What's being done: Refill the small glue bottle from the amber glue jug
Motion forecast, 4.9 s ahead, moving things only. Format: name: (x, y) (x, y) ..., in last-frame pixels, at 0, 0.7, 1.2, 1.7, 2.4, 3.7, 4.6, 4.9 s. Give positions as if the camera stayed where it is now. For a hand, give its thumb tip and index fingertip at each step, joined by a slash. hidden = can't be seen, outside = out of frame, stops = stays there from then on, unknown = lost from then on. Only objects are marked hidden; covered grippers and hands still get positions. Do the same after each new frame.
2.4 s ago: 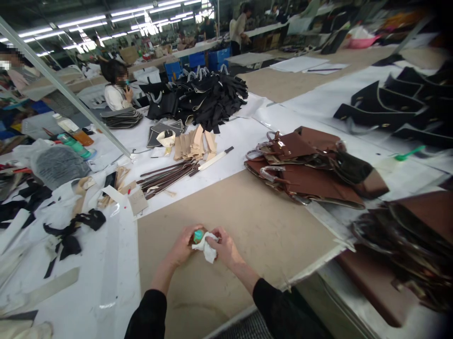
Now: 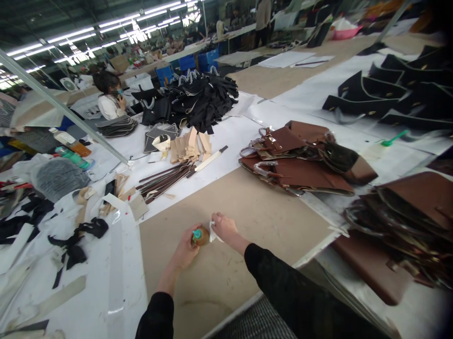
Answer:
crumpled white tissue: (212, 232) (208, 256) (213, 252) (223, 261) (170, 292) (187, 253) (191, 252) (189, 258)
left hand: (198, 247)/(200, 227) (202, 247)/(200, 230) (203, 250)/(193, 225) (189, 257)/(180, 246) (164, 282)/(167, 281) (186, 248)/(187, 249) (190, 243)/(190, 248) (188, 247)/(189, 251)
right hand: (209, 227)/(211, 224) (208, 243)/(211, 245) (210, 240)/(213, 240) (224, 250)/(226, 246) (230, 265)/(228, 255) (197, 253)/(191, 237) (199, 254)/(194, 237) (198, 253)/(195, 236)

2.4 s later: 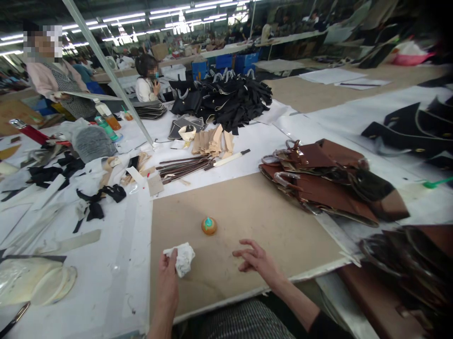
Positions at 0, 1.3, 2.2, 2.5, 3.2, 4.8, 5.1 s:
crumpled white tissue: (181, 258) (197, 233) (200, 234) (198, 238) (205, 237) (194, 221) (199, 232)
left hand: (178, 248)/(178, 249) (197, 229)/(198, 230) (201, 225)/(200, 230) (199, 228)/(199, 233) (203, 230)/(202, 234) (197, 219)/(195, 219) (200, 224)/(199, 225)
right hand: (239, 252)/(237, 244) (208, 235)/(204, 220) (209, 236)/(206, 221) (208, 236)/(207, 220) (209, 236)/(209, 220) (213, 237)/(210, 220) unknown

